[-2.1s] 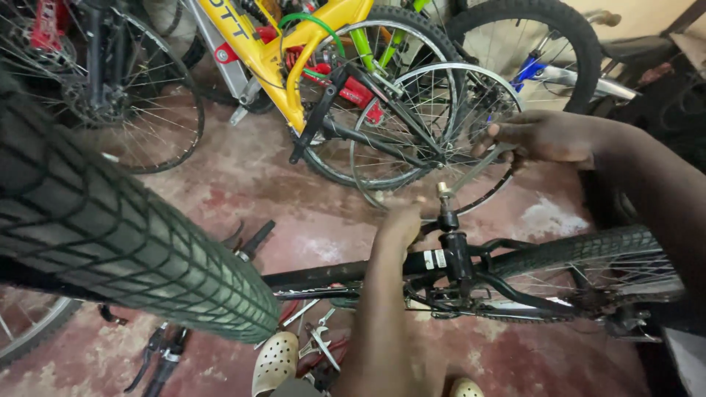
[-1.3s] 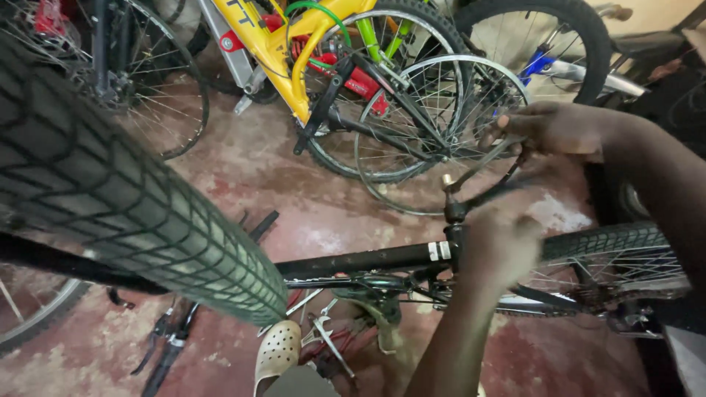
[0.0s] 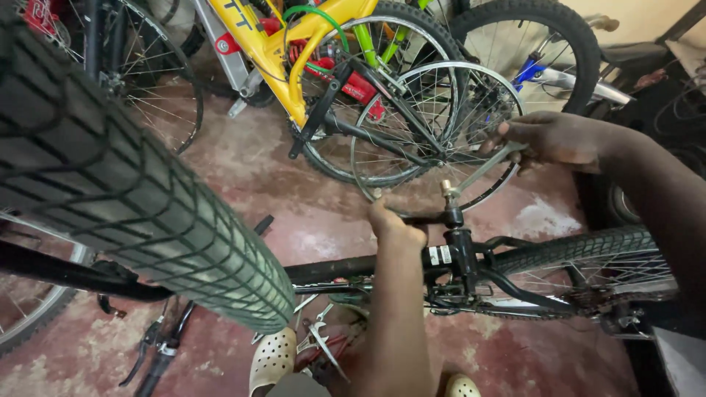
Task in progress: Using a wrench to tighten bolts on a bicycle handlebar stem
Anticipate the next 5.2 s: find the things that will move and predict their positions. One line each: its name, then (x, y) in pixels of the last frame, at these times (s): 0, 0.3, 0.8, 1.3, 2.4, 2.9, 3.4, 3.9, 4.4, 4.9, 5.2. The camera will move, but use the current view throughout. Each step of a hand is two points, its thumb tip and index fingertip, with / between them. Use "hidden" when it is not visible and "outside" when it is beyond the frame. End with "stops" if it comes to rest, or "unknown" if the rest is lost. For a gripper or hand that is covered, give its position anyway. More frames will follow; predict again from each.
black bicycle crank arm: (419, 219) (455, 208) (395, 229) (430, 227) (454, 225) (425, 232) (417, 224) (494, 212) (421, 231) (414, 222) (424, 221)
left hand: (382, 198)/(391, 197) (540, 194)/(542, 171) (448, 206)/(426, 217) (403, 185)/(416, 200) (554, 265)/(548, 257) (412, 205)/(408, 218) (387, 198)/(396, 200) (577, 256)/(577, 245) (406, 195)/(402, 203) (393, 204)/(380, 226) (485, 194)/(471, 173)
right hand: (501, 127)/(487, 151) (493, 124)/(481, 145) (503, 140)/(492, 157) (512, 140)/(493, 161) (500, 129)/(485, 153) stops

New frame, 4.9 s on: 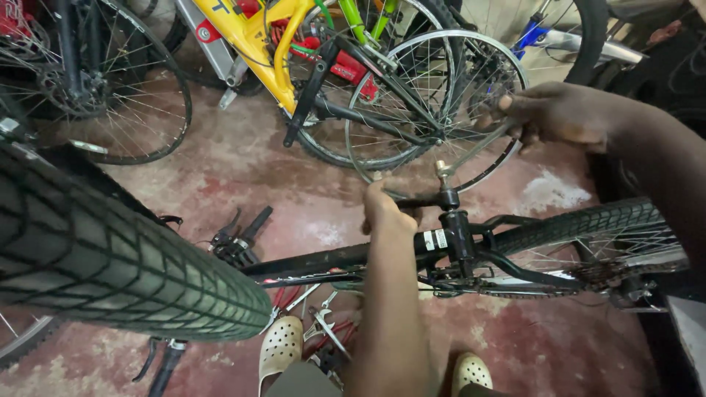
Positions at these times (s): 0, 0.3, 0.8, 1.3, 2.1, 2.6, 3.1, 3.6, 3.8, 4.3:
silver open-ended wrench: (478, 148) (488, 135) (479, 145) (482, 146) (493, 159) (515, 144) (433, 147) (377, 156) (380, 133) (391, 133)
black bicycle crank arm: (414, 202) (423, 201) (441, 198) (425, 208) (407, 191) (405, 194) (404, 189) (404, 188) (404, 188) (408, 179)
left hand: (390, 185)/(378, 208) (484, 169)/(468, 146) (410, 169)/(391, 176) (389, 178)/(400, 182) (365, 171)/(372, 176) (370, 176)/(365, 182) (355, 166)/(366, 173) (361, 162)/(360, 167) (365, 154)/(362, 160) (380, 155)/(362, 146)
right hand: (502, 102)/(485, 126) (497, 99)/(494, 127) (500, 99)/(490, 110) (503, 102)/(488, 124) (509, 152)/(509, 159) (550, 114)/(543, 124) (410, 114)/(413, 127) (375, 162)/(388, 174) (373, 149)/(389, 162) (390, 144)/(397, 161)

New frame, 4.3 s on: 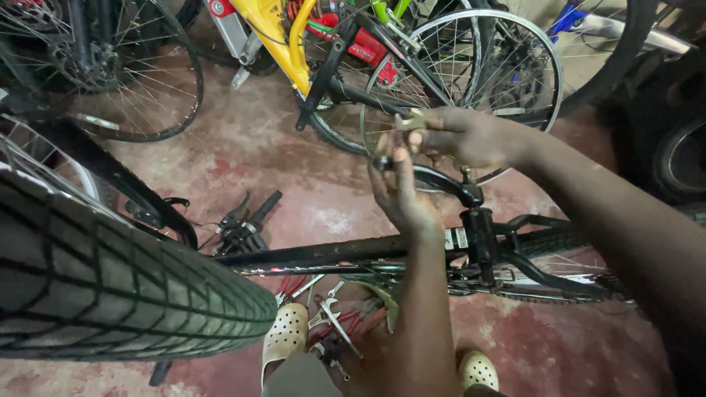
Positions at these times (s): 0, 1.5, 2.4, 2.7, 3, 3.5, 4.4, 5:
silver open-ended wrench: (416, 125) (412, 144) (404, 163) (401, 167) (377, 164) (571, 129) (501, 165) (504, 166)
black bicycle crank arm: (430, 176) (449, 189) (426, 180) (432, 182) (427, 185) stops
left hand: (402, 149)/(382, 138) (443, 135)/(353, 153) (404, 140)/(385, 160) (401, 144)/(381, 156) (396, 147)/(382, 160) (383, 165)/(374, 165) (378, 174)/(363, 173) (366, 159)/(371, 165)
right hand: (414, 136)/(420, 155) (419, 167)/(430, 183) (401, 186)/(411, 151) (404, 187)/(417, 143) (399, 179)/(403, 163) (630, 89)/(581, 125) (528, 154)/(512, 158) (547, 151)/(534, 155)

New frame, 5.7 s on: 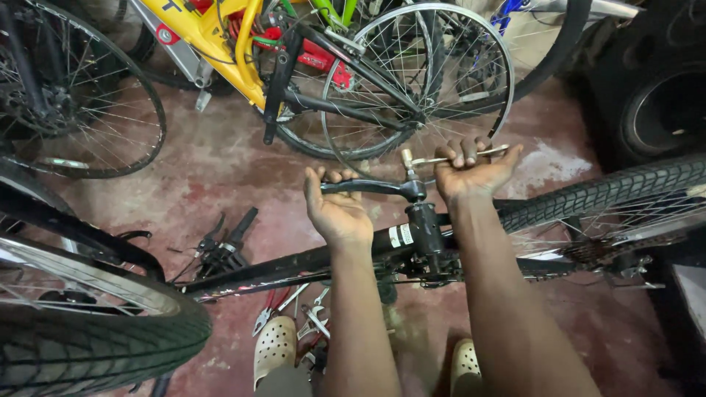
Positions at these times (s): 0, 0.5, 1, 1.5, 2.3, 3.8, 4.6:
silver open-ended wrench: (459, 157) (452, 129) (455, 127) (450, 128) (470, 129) (461, 121) (454, 118)
black bicycle crank arm: (371, 185) (369, 181) (379, 176) (379, 171) (384, 158) (398, 149) (398, 147)
left hand: (305, 169)/(318, 171) (301, 156)/(321, 166) (312, 146)/(328, 164) (322, 131)/(338, 151) (309, 79)/(363, 68) (369, 43)/(403, 39) (344, 37)/(411, 16)
right hand: (524, 140)/(487, 149) (518, 95)/(468, 123) (521, 93)/(476, 123) (517, 88)/(474, 122) (544, 74)/(518, 116) (497, 71)/(482, 81) (565, 34)/(457, 15)

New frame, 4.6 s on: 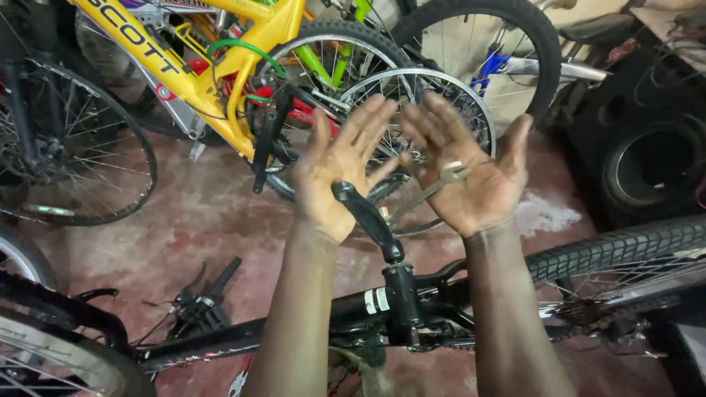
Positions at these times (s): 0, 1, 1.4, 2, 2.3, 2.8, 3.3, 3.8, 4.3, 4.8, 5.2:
silver open-ended wrench: (426, 193) (402, 183) (392, 168) (398, 185) (399, 181) (386, 178) (378, 176) (370, 175) (381, 177) (371, 197) (371, 189)
black bicycle crank arm: (368, 221) (387, 223) (386, 221) (382, 216) (384, 215) (390, 229) (385, 204) (381, 210) (388, 225) (392, 222) (387, 218)
left hand: (315, 118)/(383, 98) (375, 112)/(395, 95) (398, 117)/(429, 118) (365, 113)/(438, 140) (356, 109)/(417, 150) (376, 122)/(392, 156) (383, 124)/(393, 170) (383, 213)/(391, 171) (390, 194)/(408, 166) (382, 142)/(398, 182) (374, 146)/(384, 178)
right hand: (529, 123)/(427, 98) (460, 112)/(422, 68) (428, 103)/(482, 69) (484, 108)/(493, 61) (465, 115)/(446, 81) (404, 216)/(375, 144) (380, 198)/(396, 167) (370, 210)/(397, 182) (386, 207)/(398, 192) (382, 204)/(383, 202) (373, 201)/(371, 186)

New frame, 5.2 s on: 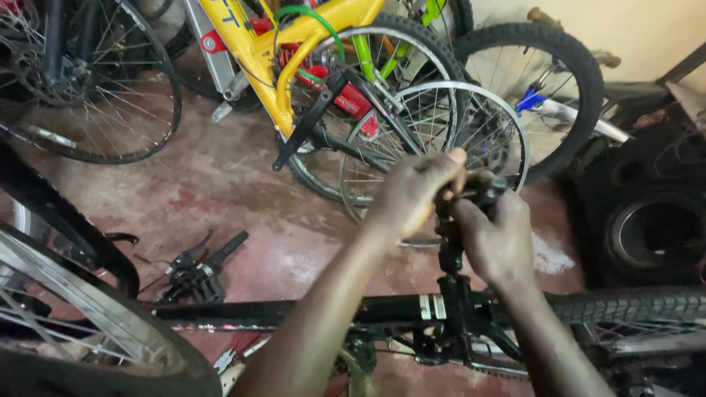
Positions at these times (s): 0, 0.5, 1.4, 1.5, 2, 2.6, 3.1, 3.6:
silver open-ended wrench: (448, 196) (446, 201) (443, 211) (438, 213) (406, 227) (384, 242) (388, 251) (414, 230)
black bicycle crank arm: (456, 228) (464, 234) (496, 234) (494, 237) (492, 248) (480, 258) (457, 264) (444, 256)
left hand: (465, 153)/(463, 188) (477, 165)/(479, 193) (453, 175)/(445, 209) (443, 181)/(437, 212) (366, 205)/(373, 230) (342, 238)/(351, 244) (369, 254)/(366, 253) (416, 228)/(430, 217)
right hand: (447, 209)/(442, 193) (476, 185)/(480, 145) (549, 208)/(533, 203) (553, 213)/(534, 211) (553, 226)/(531, 234) (525, 236)/(513, 242) (479, 258)/(491, 255) (456, 243)/(454, 249)

